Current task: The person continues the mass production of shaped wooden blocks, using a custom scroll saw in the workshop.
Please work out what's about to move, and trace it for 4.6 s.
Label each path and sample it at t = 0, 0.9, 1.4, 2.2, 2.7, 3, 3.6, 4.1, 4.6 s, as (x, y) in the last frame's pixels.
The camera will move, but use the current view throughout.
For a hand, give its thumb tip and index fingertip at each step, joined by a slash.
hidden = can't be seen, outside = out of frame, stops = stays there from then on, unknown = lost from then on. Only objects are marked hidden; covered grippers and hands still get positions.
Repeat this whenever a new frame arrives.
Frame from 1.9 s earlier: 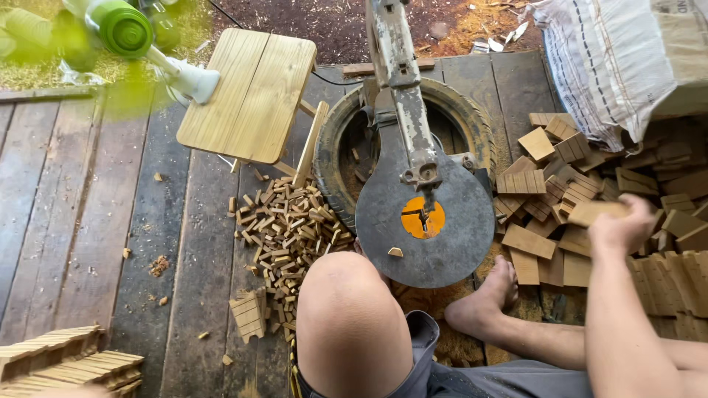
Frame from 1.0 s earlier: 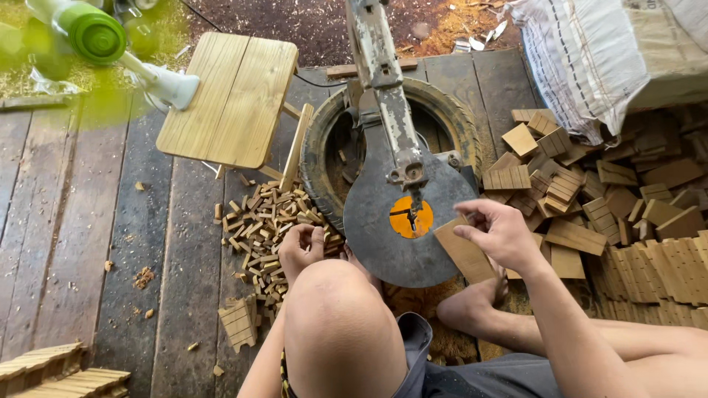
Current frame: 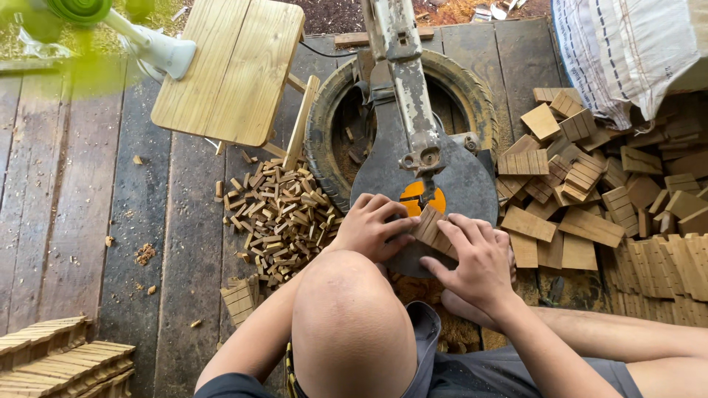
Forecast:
grooved wooden block: (438, 231) (430, 233) (428, 230) (429, 227) (437, 219) (441, 213) (438, 210) (437, 205) (436, 202)
left hand: (415, 236)/(416, 221) (413, 236)/(417, 212) (412, 233)/(415, 211) (412, 230)/(415, 210) (416, 231)/(417, 211) (424, 234)/(421, 195) (426, 229)/(421, 194) (427, 226)/(420, 191) (426, 222)/(418, 188)
right hand: (427, 259)/(441, 224) (421, 248)/(430, 224) (420, 244)/(428, 223) (420, 240)/(429, 216) (438, 238)/(432, 213) (445, 233)/(434, 207) (433, 227)/(435, 201) (434, 223)/(433, 196) (435, 219)/(434, 193)

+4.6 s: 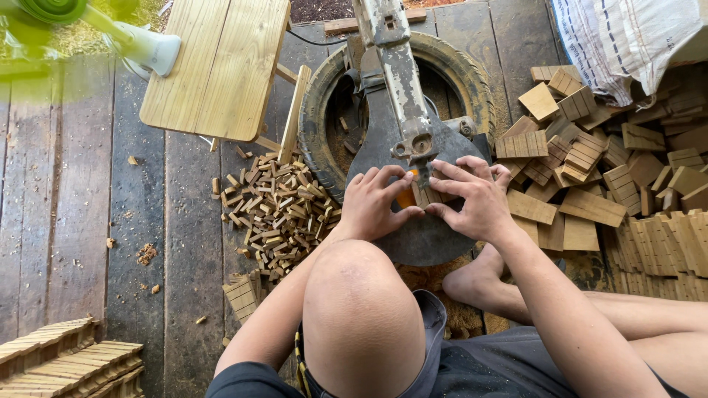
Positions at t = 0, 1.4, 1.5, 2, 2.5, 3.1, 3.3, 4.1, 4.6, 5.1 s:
grooved wooden block: (430, 190) (427, 180) (427, 181) (421, 178) (414, 176) (410, 173) (411, 164) (436, 220) (427, 219) (429, 216)
left hand: (421, 211)/(412, 177) (416, 204)/(406, 169) (416, 203)/(405, 169) (405, 197)/(392, 178) (407, 195)/(385, 186) (406, 191)/(384, 184) (406, 188)/(402, 175) (410, 219)/(401, 203) (412, 220)/(411, 201) (412, 217)/(409, 200)
right hand: (431, 207)/(428, 181) (430, 193)/(428, 174) (431, 191)/(428, 173) (427, 186)/(424, 167) (431, 177)/(429, 167) (429, 172)/(429, 163) (429, 162)/(424, 145) (427, 241)/(436, 215) (417, 237)/(426, 212) (417, 231)/(425, 210)

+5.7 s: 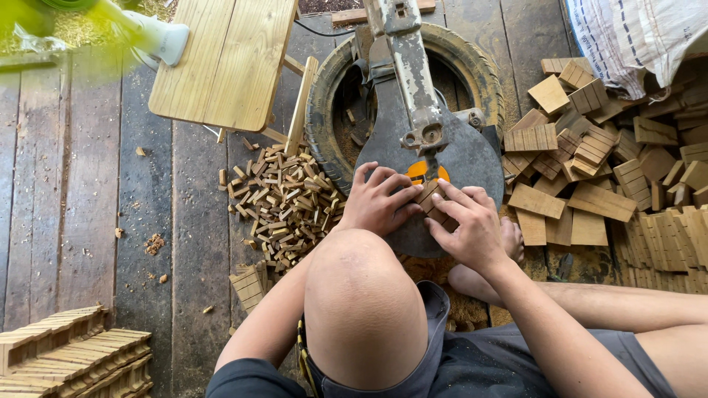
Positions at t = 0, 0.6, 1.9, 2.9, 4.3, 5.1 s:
grooved wooden block: (437, 203) (438, 198) (438, 185) (432, 172) (468, 145) (372, 167)
small wooden offcut: hidden hidden hidden hidden (391, 197) (365, 213)
left hand: (423, 206)/(417, 189) (420, 198)/(415, 192) (424, 198)/(422, 173) (417, 187)/(409, 178) (388, 204)/(388, 200) (387, 200)/(350, 97)
right hand: (428, 219)/(434, 198) (434, 215)/(435, 195) (437, 197)/(439, 179) (435, 175)/(434, 158) (470, 160)/(481, 130) (548, 116)/(564, 77)

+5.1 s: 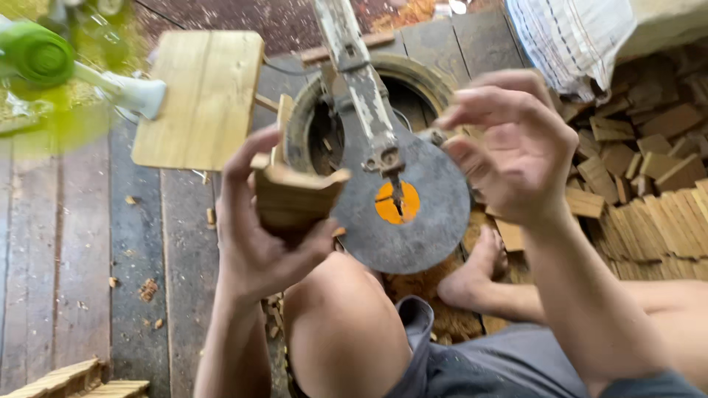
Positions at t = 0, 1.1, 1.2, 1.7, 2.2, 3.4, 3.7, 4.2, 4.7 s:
grooved wooden block: (297, 199) (244, 316) (244, 313) (246, 308) (239, 320) stops
grooved wooden block: (580, 201) (530, 160) (497, 186) (445, 206) (451, 206) (404, 230) (404, 229) stops
left hand: (328, 224)/(276, 143) (260, 312)/(229, 311) (262, 308)/(225, 308) (265, 298)/(215, 293) (349, 244)/(343, 231) (389, 233)/(388, 216) stops
right hand: (451, 138)/(456, 106) (538, 147)/(541, 119) (500, 177)/(509, 145) (428, 224)/(447, 180) (447, 212)/(462, 187) (398, 244)/(401, 219) stops

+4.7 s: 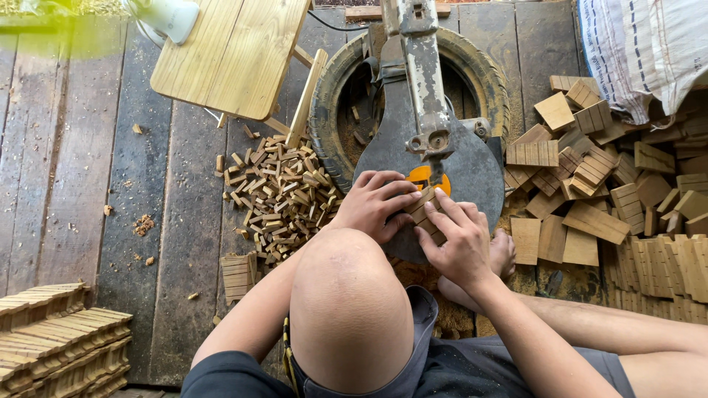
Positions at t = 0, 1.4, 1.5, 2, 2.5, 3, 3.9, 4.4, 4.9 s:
grooved wooden block: (429, 213) (444, 201) (444, 199) (444, 197) (444, 193) (444, 189) (442, 184) (442, 181) (441, 178)
left hand: (414, 216)/(417, 198) (427, 219)/(423, 183) (430, 220)/(423, 184) (431, 217)/(425, 182) (431, 214)/(425, 180) (430, 212)/(424, 177) (428, 207)/(423, 173) stops
right hand: (418, 228)/(426, 205) (448, 221)/(437, 194) (447, 221)/(438, 193) (437, 213)/(438, 189) (438, 210)/(437, 186) (436, 207)/(439, 186) (435, 203)/(440, 182) stops

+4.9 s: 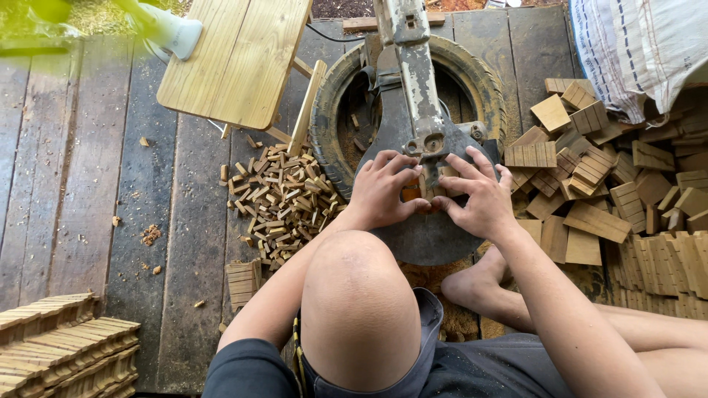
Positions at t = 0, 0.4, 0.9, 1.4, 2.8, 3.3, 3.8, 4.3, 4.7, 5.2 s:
grooved wooden block: (438, 181) (437, 180) (434, 176) (424, 174) (448, 213) (437, 219) (435, 216) (434, 214) (435, 212) (439, 208)
left hand: (425, 205)/(420, 172) (426, 204)/(417, 170) (418, 199)/(406, 176) (415, 193)/(394, 183) (412, 203)/(404, 189) (420, 217)/(419, 198) (418, 216)/(417, 199) (416, 212)/(415, 198) (415, 210)/(414, 198) (415, 204)/(415, 197)
right hand: (434, 202)/(439, 183) (432, 199)/(439, 183) (433, 184)/(433, 168) (436, 178)/(435, 165) (446, 232)/(446, 215) (424, 234)/(433, 210) (422, 231)/(430, 208) (421, 227)/(429, 206) (421, 227)/(430, 204) (433, 224)/(433, 205)

